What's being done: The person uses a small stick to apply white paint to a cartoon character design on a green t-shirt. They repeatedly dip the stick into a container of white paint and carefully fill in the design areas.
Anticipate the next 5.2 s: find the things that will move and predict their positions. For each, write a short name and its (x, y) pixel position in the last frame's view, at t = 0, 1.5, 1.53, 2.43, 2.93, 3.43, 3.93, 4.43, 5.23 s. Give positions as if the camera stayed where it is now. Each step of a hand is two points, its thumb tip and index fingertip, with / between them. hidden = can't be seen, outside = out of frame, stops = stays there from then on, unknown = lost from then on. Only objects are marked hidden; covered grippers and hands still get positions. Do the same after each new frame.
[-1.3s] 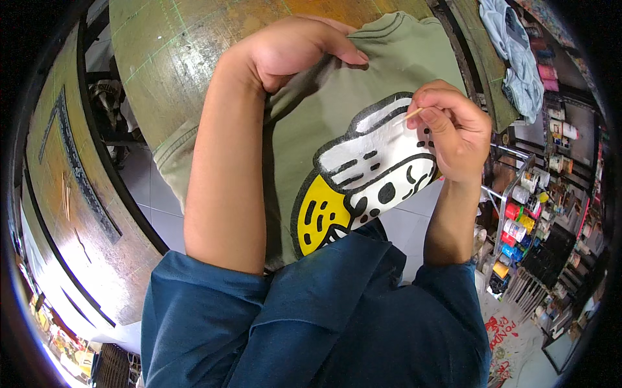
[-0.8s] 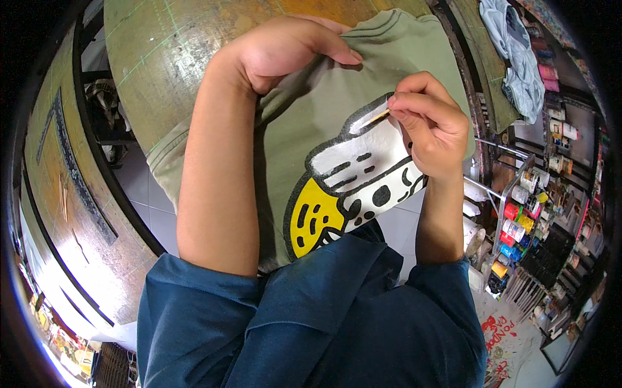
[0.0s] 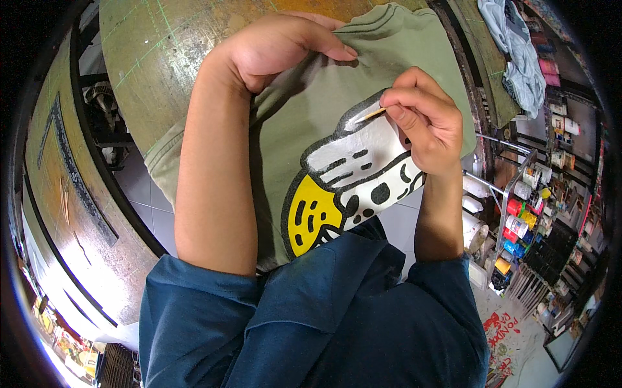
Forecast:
green t-shirt with cartoon print: (321, 145) (324, 136) (325, 132) (329, 129) (329, 127) (327, 125) (327, 124) (326, 124) (332, 124)
small wooden paint stick: (374, 114) (372, 137) (370, 136) (360, 133) (362, 129) (363, 125) (368, 123) (372, 122) (383, 122)
left hand: (349, 54)/(353, 41) (331, 53)/(339, 42) (329, 52)/(339, 42) (330, 49)/(342, 39) (329, 48)/(339, 39) (330, 47)/(341, 36) (327, 43)/(339, 35) (328, 43)/(339, 38) outside
right hand: (383, 108)/(378, 100) (382, 147)/(390, 137) (379, 147)/(387, 138) (364, 143)/(373, 136) (365, 140)/(376, 135) (368, 137)/(378, 135) (371, 136)/(379, 135) (375, 136)/(382, 135) (386, 135)/(396, 132)

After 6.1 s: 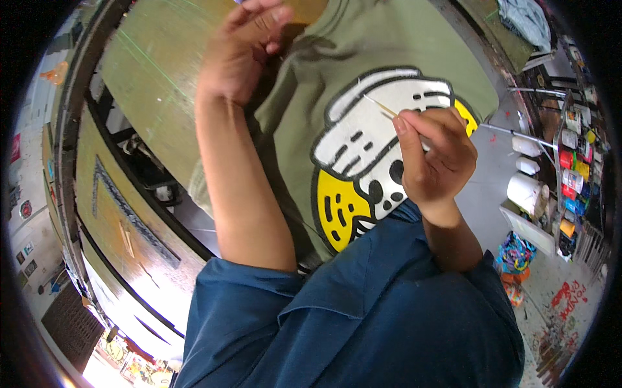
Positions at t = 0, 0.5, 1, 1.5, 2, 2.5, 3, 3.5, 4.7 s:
small wooden paint stick: (382, 106) (362, 117) (365, 115) (367, 113) (369, 109) (361, 118) (362, 116) (356, 120) (365, 111)
left hand: (266, 25)/(276, 1) (318, 45)/(309, 11) (316, 44)/(311, 10) stops
right hand: (392, 121)/(399, 115) (377, 131)/(378, 122) (381, 126)/(378, 118) (383, 126)/(381, 118) (380, 123)/(380, 115) (372, 128)/(371, 122) (373, 129)/(373, 121) (370, 131)/(368, 125) (376, 125)/(373, 115)

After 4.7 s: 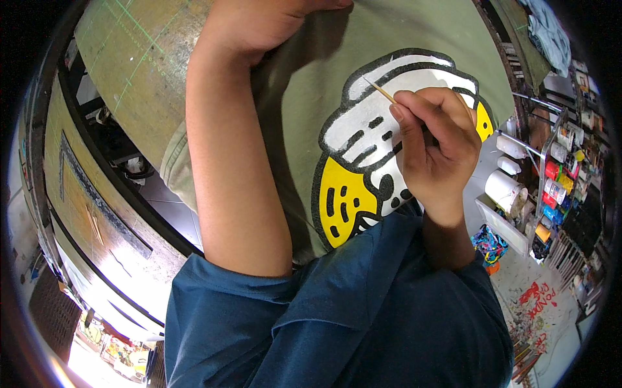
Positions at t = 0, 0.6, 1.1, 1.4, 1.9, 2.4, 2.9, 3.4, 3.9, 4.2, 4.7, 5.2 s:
green t-shirt with cartoon print: (346, 110) (346, 110) (346, 110) (346, 109) (346, 110) (346, 109) (346, 109) (346, 108) (346, 109) (351, 95) (347, 84) (339, 82)
small wooden paint stick: (384, 93) (379, 94) (384, 91) (375, 101) (382, 95) (386, 91) (386, 91) (372, 102) (396, 98) (453, 98) (489, 166) (501, 172)
left hand: (341, 2)/outside (342, 2)/outside (342, 2)/outside (343, 2)/outside (342, 1)/outside (341, 1)/outside (340, 1)/outside outside (337, 3)/outside outside outside outside
right hand: (393, 111)/(394, 99) (396, 116)/(387, 102) (399, 112)/(395, 102) (392, 119)/(385, 109) (395, 115)/(392, 105) (397, 114)/(397, 100) (399, 111)/(396, 100) (390, 115)/(380, 108) (403, 111)/(403, 98) (448, 116)/(448, 104) (484, 176)/(481, 168) (496, 184)/(493, 171)

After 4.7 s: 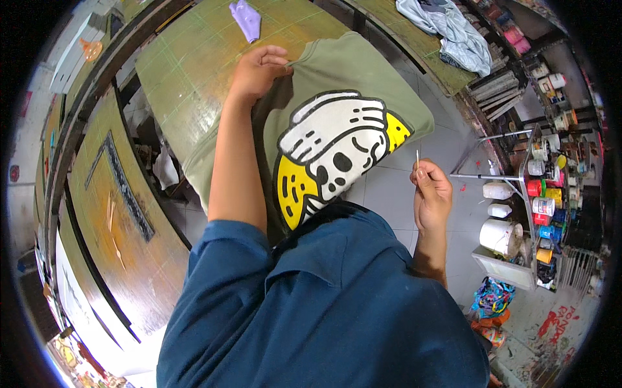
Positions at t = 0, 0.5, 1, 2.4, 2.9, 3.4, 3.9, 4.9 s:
small wooden paint stick: (418, 161) (431, 164) (374, 133) (365, 131) (326, 118) (321, 126) (321, 126) (348, 115)
left hand: (287, 68)/(286, 52) (289, 63)/(291, 56) (293, 65)/(293, 56) (308, 83)/(313, 70) (312, 81)/(316, 65) (309, 80)/(312, 66) (309, 79)/(312, 65) (308, 75)/(311, 63)
right hand: (416, 171)/(412, 166) (430, 174)/(425, 166) (373, 146)/(372, 142) (364, 141)/(365, 138) (334, 124)/(332, 118) (332, 130)/(328, 125) (333, 132)/(329, 125) (351, 123)/(352, 120)

